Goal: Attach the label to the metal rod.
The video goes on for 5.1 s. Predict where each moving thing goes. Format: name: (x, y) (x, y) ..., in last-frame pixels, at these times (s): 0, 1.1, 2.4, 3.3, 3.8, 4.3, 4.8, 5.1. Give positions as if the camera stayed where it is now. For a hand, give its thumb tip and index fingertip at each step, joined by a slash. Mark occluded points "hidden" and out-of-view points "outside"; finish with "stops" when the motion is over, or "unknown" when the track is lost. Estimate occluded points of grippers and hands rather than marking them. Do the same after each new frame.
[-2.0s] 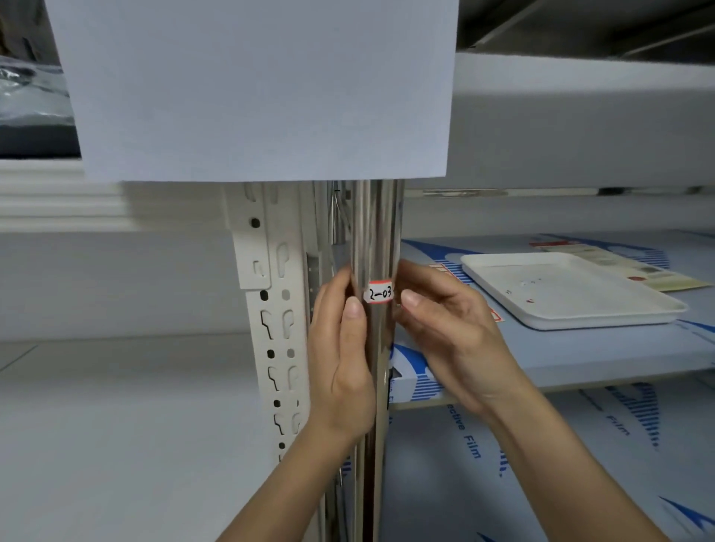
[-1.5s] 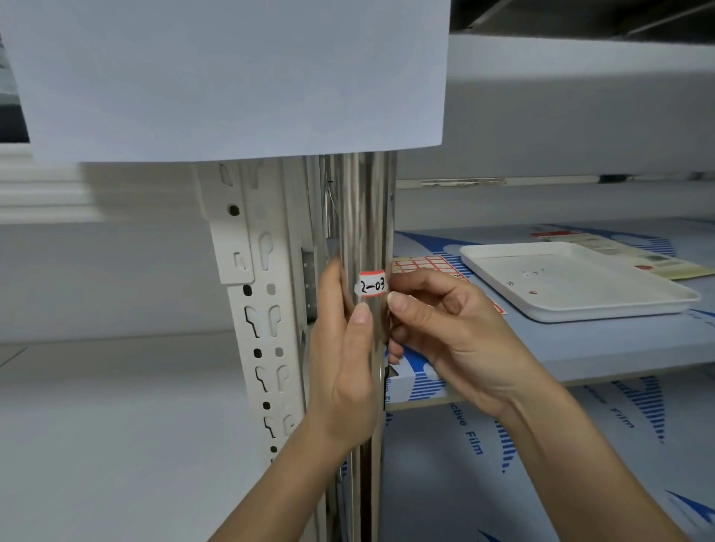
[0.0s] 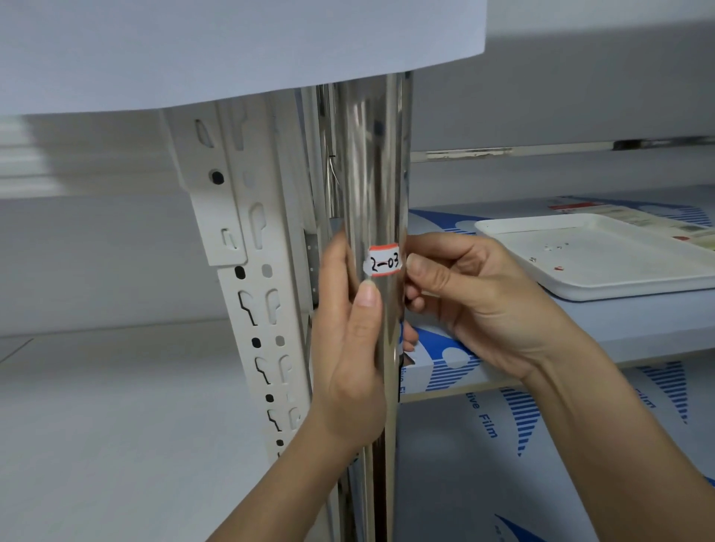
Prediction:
left hand: (375, 276)/(379, 222) (377, 283)/(376, 230) (379, 284)/(388, 231) (377, 285)/(390, 232) (379, 281)/(390, 231) (377, 283)/(383, 228) (377, 279)/(393, 231) (378, 283)/(389, 235)
right hand: (408, 270)/(372, 253) (408, 275)/(378, 254) (402, 254)/(332, 247) (409, 271)/(338, 245) (394, 285)/(330, 240) (400, 255)/(330, 238) (409, 290)/(365, 199) (386, 275)/(372, 199)

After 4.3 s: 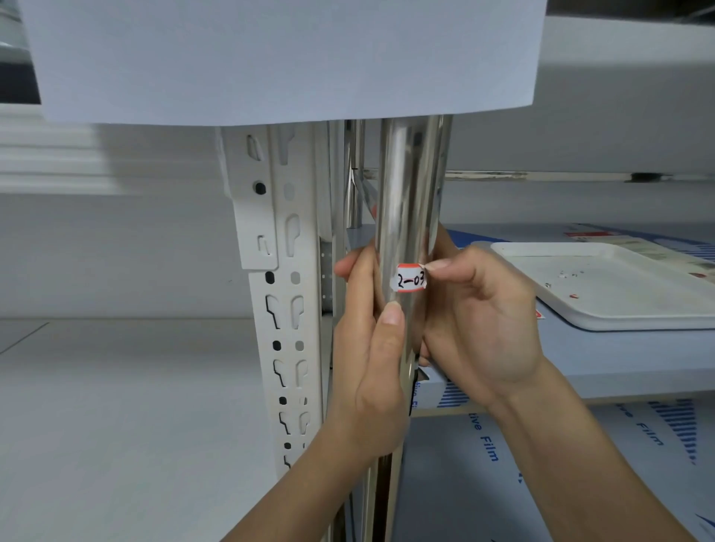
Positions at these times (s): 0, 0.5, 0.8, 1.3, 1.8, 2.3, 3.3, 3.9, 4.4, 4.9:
left hand: (399, 298)/(406, 245) (401, 294)/(417, 249) (401, 298)/(413, 252) (400, 303)/(398, 255) (399, 297)/(408, 251) (400, 301)/(408, 255) (402, 296)/(413, 242) (400, 319)/(352, 241) (406, 287)/(395, 257) (403, 282)/(401, 260)
right hand: (425, 274)/(361, 253) (431, 307)/(392, 217) (409, 291)/(399, 217) (416, 290)/(401, 221) (421, 288)/(398, 226) (417, 279)/(397, 226) (423, 282)/(398, 234) (496, 217)/(407, 229) (461, 234)/(392, 227) (466, 235)/(397, 225)

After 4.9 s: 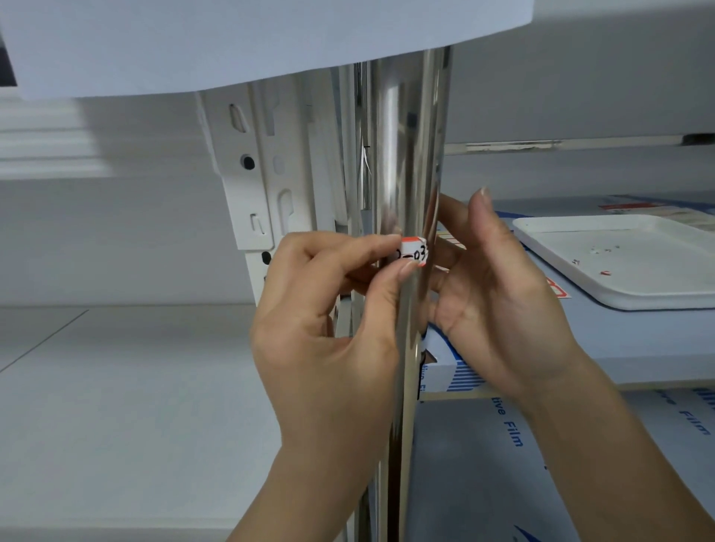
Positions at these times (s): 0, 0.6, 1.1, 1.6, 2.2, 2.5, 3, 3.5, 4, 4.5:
left hand: (404, 259)/(397, 233) (404, 268)/(382, 235) (404, 265)/(400, 247) (378, 288)/(377, 218) (390, 273)/(388, 213) (392, 274)/(394, 212) (383, 271)/(391, 214) (393, 273)/(392, 214) (409, 278)/(394, 214) (389, 275)/(393, 222)

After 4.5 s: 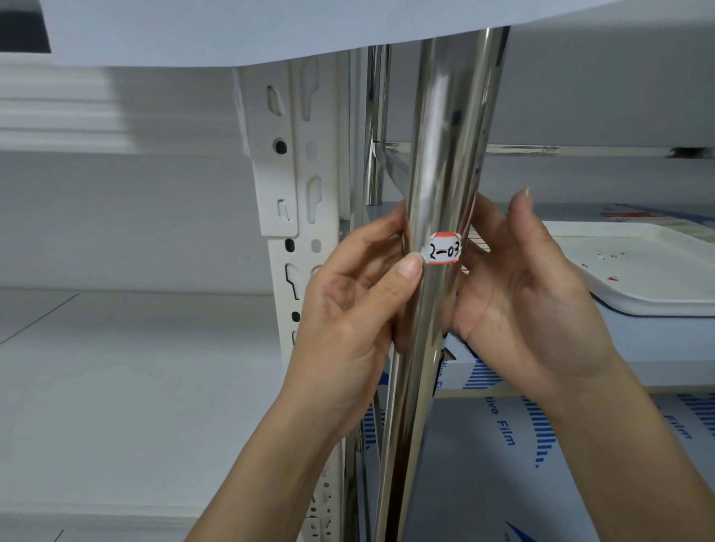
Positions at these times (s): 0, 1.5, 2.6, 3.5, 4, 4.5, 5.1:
left hand: (414, 268)/(419, 215) (418, 257)/(422, 212) (417, 270)/(414, 211) (411, 267)/(419, 215) (421, 268)/(417, 214) (414, 258)/(421, 214) (430, 254)/(424, 213)

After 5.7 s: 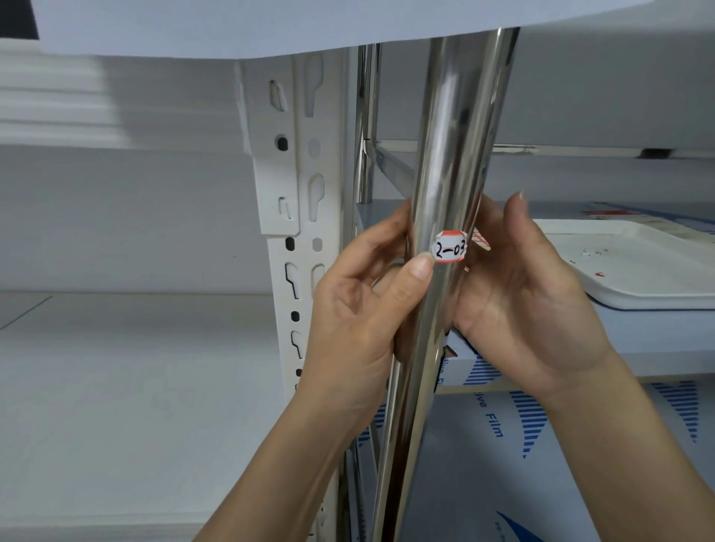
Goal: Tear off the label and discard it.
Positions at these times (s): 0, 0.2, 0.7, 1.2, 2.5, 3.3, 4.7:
left hand: (433, 262)/(424, 212) (438, 271)/(421, 207) (466, 296)/(413, 203) (465, 299)/(414, 202) (465, 297)/(416, 206) (457, 299)/(420, 206) (417, 261)/(420, 209)
right hand: (500, 202)/(425, 191) (510, 199)/(472, 178) (462, 250)/(479, 223) (465, 234)/(472, 229) (475, 223)/(472, 231) (470, 227)/(461, 234) (468, 240)/(467, 247)

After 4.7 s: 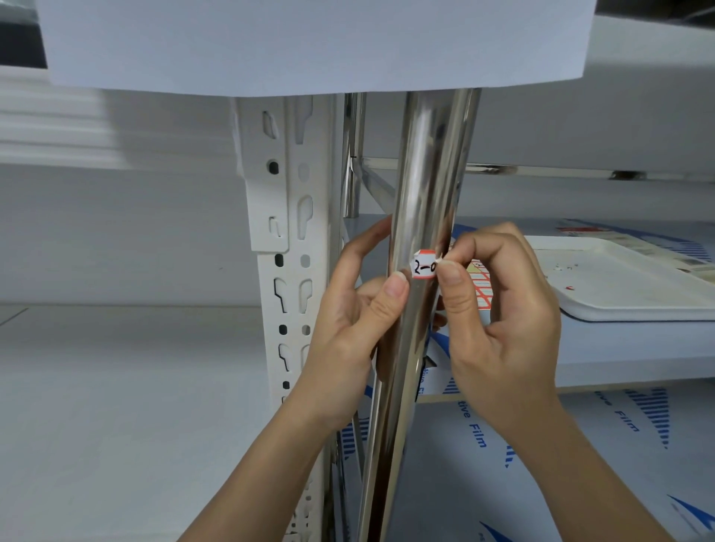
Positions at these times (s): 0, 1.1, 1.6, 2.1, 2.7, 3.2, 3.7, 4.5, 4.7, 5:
small piece of red-bordered white label marked 3: (437, 263) (441, 269) (471, 280) (480, 287) (474, 312) (464, 307) (460, 312) (431, 292) (414, 288) (382, 279)
left hand: (400, 277)/(403, 228) (400, 277)/(402, 229) (410, 274)/(397, 226) (440, 317)/(410, 301) (469, 319)/(470, 291) (450, 324)/(468, 323) (446, 319)/(466, 312) (431, 306)/(446, 287) (416, 297)/(431, 292) (402, 281)/(403, 278)
right hand: (446, 259)/(445, 265) (453, 268)/(445, 273) (488, 274)/(481, 280) (490, 284)/(484, 295) (486, 309)/(486, 312) (468, 316)/(479, 304) (473, 324)/(473, 327) (480, 299)/(441, 288) (484, 281)/(445, 279) (463, 262)/(471, 222)

